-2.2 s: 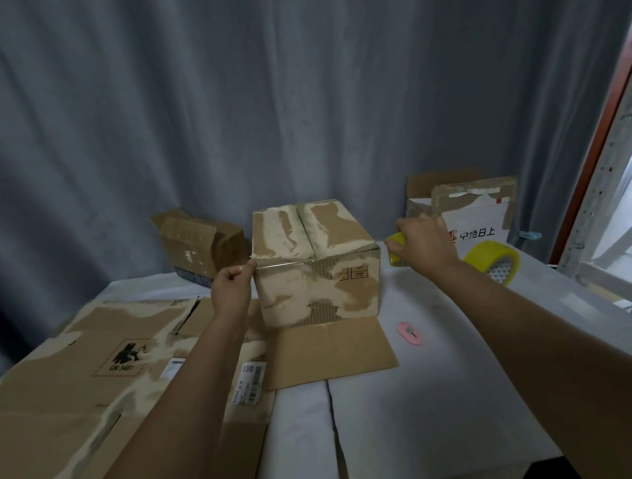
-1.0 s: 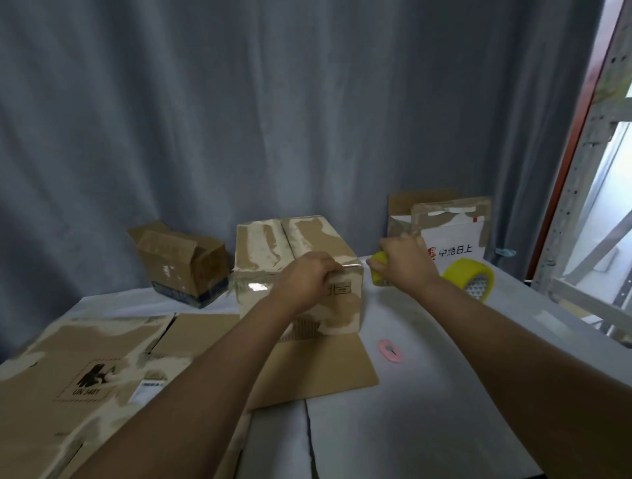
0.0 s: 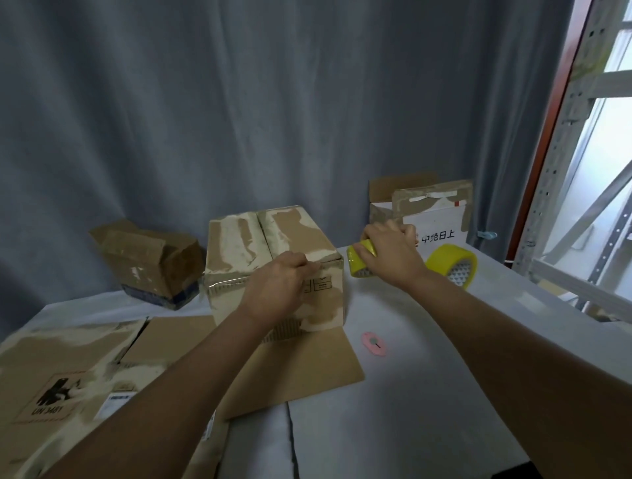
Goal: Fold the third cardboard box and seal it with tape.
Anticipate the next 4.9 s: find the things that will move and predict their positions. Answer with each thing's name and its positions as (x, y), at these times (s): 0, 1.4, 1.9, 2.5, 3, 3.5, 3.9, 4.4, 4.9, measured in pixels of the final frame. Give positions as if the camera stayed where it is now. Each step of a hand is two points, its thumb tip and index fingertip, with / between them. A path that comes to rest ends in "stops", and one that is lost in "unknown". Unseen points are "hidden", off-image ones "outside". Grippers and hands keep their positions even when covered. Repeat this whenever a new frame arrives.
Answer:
yellow tape roll: (366, 259) (365, 262) (367, 277) (370, 276) (370, 276) (366, 270) (380, 257) (393, 265) (382, 298)
small pink cutter: (374, 344) (374, 344) (374, 344) (379, 349) (407, 280) (390, 255) (389, 244) (408, 248) (406, 281)
left hand: (298, 285)/(316, 267) (294, 295)/(322, 265) (294, 286)/(323, 260) (294, 287)/(321, 259) (309, 265)/(326, 252) (317, 264)/(323, 261) (319, 265)/(321, 264) (319, 262)/(321, 264) (363, 285)/(376, 288)
right hand: (357, 240)/(366, 244) (356, 244)/(364, 243) (376, 247)/(378, 249) (378, 350)/(366, 337) (407, 275)/(394, 278) (390, 251)/(380, 252) (393, 241)/(389, 242) (409, 246)/(402, 244) (405, 275)/(391, 278)

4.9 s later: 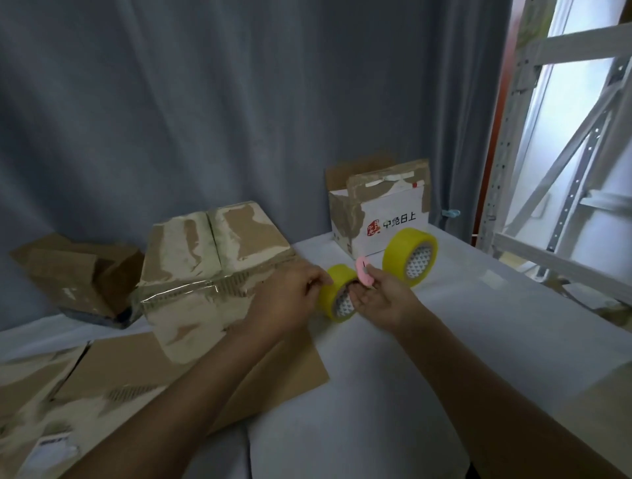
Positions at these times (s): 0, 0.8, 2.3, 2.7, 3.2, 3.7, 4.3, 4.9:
yellow tape roll: (339, 293) (336, 292) (338, 297) (342, 297) (336, 304) (335, 316) (357, 286) (380, 321)
small pink cutter: (364, 272) (342, 267) (322, 285) (372, 277) hidden hidden hidden hidden
left hand: (315, 283)/(330, 285) (324, 295)/(320, 303) (321, 296)/(318, 295) (324, 300)/(324, 288) (319, 315)/(325, 295) (267, 284)/(279, 259) (248, 301)/(264, 265) (349, 303)/(345, 310)
right hand: (363, 266)/(350, 270) (342, 265)/(334, 272) (319, 281)/(325, 288) (375, 279)/(376, 281) (323, 280)/(331, 273) (318, 278)/(313, 284) (349, 270)/(349, 275) (351, 295)/(349, 300)

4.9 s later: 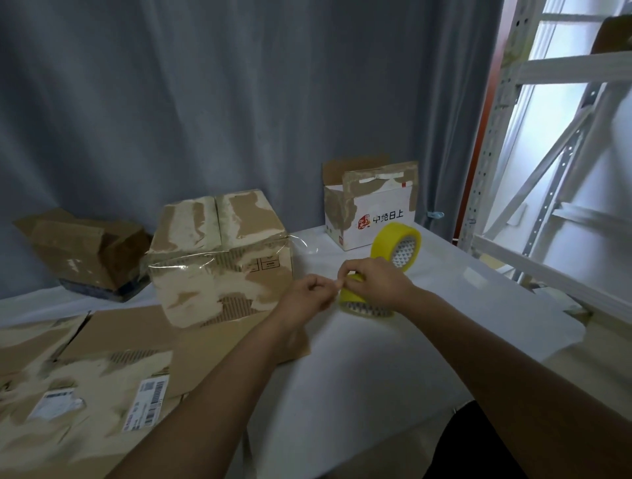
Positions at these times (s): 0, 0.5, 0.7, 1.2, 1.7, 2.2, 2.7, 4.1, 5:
yellow tape roll: (365, 296) (393, 325) (400, 333) (381, 330) (362, 316) stops
left hand: (339, 282)/(335, 290) (339, 307)/(336, 321) (341, 324)/(338, 336) (346, 338)/(320, 312) (258, 249)/(267, 239) (261, 258)/(265, 243) (258, 261)/(263, 244) (249, 265)/(262, 240) (183, 241)/(192, 212)
right hand: (341, 276)/(339, 281) (357, 283)/(371, 293) (351, 313)/(373, 306) (348, 283)/(356, 298) (328, 223)/(315, 245) (300, 223)/(300, 240) (275, 224)/(297, 226) (290, 237)/(286, 235) (258, 246)/(271, 245)

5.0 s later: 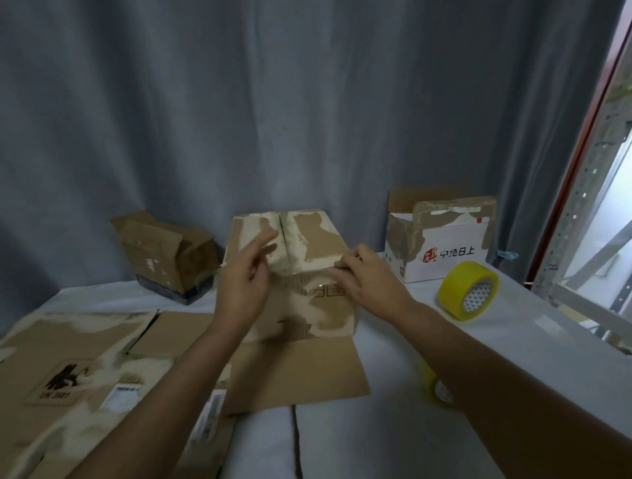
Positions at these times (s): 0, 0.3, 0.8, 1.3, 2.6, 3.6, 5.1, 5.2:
worn brown cardboard box: (288, 278) (288, 279) (285, 278) (285, 279) (284, 276) (231, 318) (214, 363) (235, 355)
left hand: (260, 258)/(274, 230) (216, 267)/(221, 268) (212, 276)/(212, 281) (223, 280)/(219, 291) (229, 279)/(232, 273) (285, 319)/(267, 271) (147, 332)/(115, 302) (155, 314)/(140, 282)
right hand: (329, 271)/(341, 270) (333, 288)/(343, 267) (244, 275)/(245, 269) (249, 280)/(255, 274) (315, 261)/(334, 238) (316, 258)/(304, 256) (334, 273)/(332, 280) (360, 274)/(361, 281)

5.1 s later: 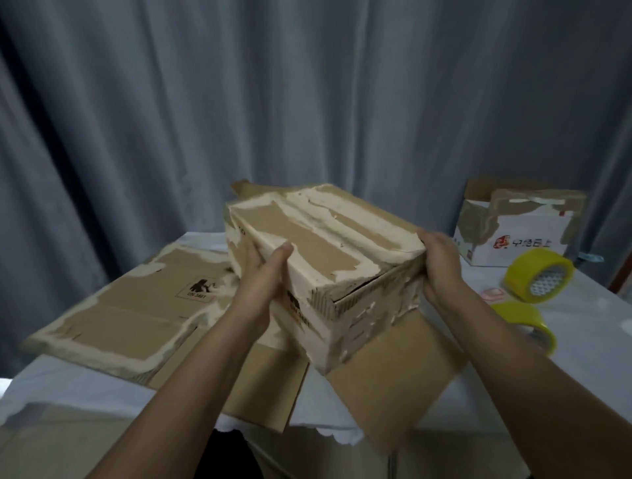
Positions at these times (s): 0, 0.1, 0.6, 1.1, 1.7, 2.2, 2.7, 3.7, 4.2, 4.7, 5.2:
worn brown cardboard box: (326, 272) (344, 265) (384, 254) (377, 263) stops
yellow tape roll: (523, 329) (523, 329) (523, 329) (523, 329) (503, 338) (516, 339) (527, 336) (421, 302) (472, 261) (474, 253) (470, 252)
left hand: (288, 242)/(262, 224) (294, 230)/(280, 211) (330, 206)/(333, 205) (380, 289)/(398, 285) (394, 316)/(413, 320) (437, 343)/(450, 335) (437, 346)/(452, 329) (346, 254)/(343, 267) (296, 240)/(285, 257) (308, 244)/(302, 261) (312, 247)/(305, 268)
right hand: (414, 229)/(410, 236) (438, 231)/(437, 237) (454, 240)/(457, 247) (468, 252)/(463, 250) (470, 332)/(476, 313) (484, 326)/(484, 314) (493, 314)/(491, 318) (398, 262)/(394, 283) (427, 235)/(460, 247) (438, 228)/(464, 239) (438, 229)/(462, 239)

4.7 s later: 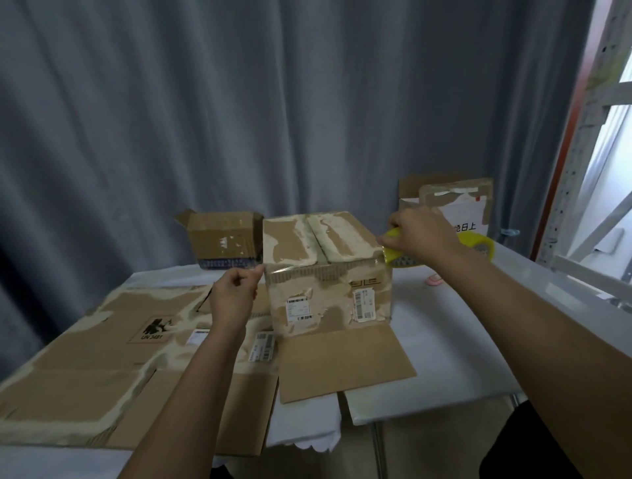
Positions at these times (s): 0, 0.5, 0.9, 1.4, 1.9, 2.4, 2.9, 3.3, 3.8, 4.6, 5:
yellow tape roll: (403, 248) (401, 248) (399, 250) (410, 250) (421, 261) (428, 250) (451, 257) (440, 257) (433, 278) (418, 288) (418, 288)
left hand: (260, 264)/(256, 282) (265, 267)/(262, 289) (285, 249)/(287, 239) (341, 268)/(352, 262) (341, 266)/(352, 261) (339, 269)/(352, 264) (342, 273)/(351, 266) (375, 264)/(389, 250) (375, 271)/(394, 257) (377, 266)/(390, 255) (378, 267)/(390, 256)
right hand: (374, 231)/(398, 237) (376, 231)/(397, 237) (376, 233)/(397, 237) (376, 236)/(402, 241) (399, 228)/(417, 250) (410, 224)/(410, 230) (423, 241)/(433, 246) (420, 242)/(431, 246) (415, 260)/(424, 267) (443, 274)/(435, 265) (437, 281)/(441, 283)

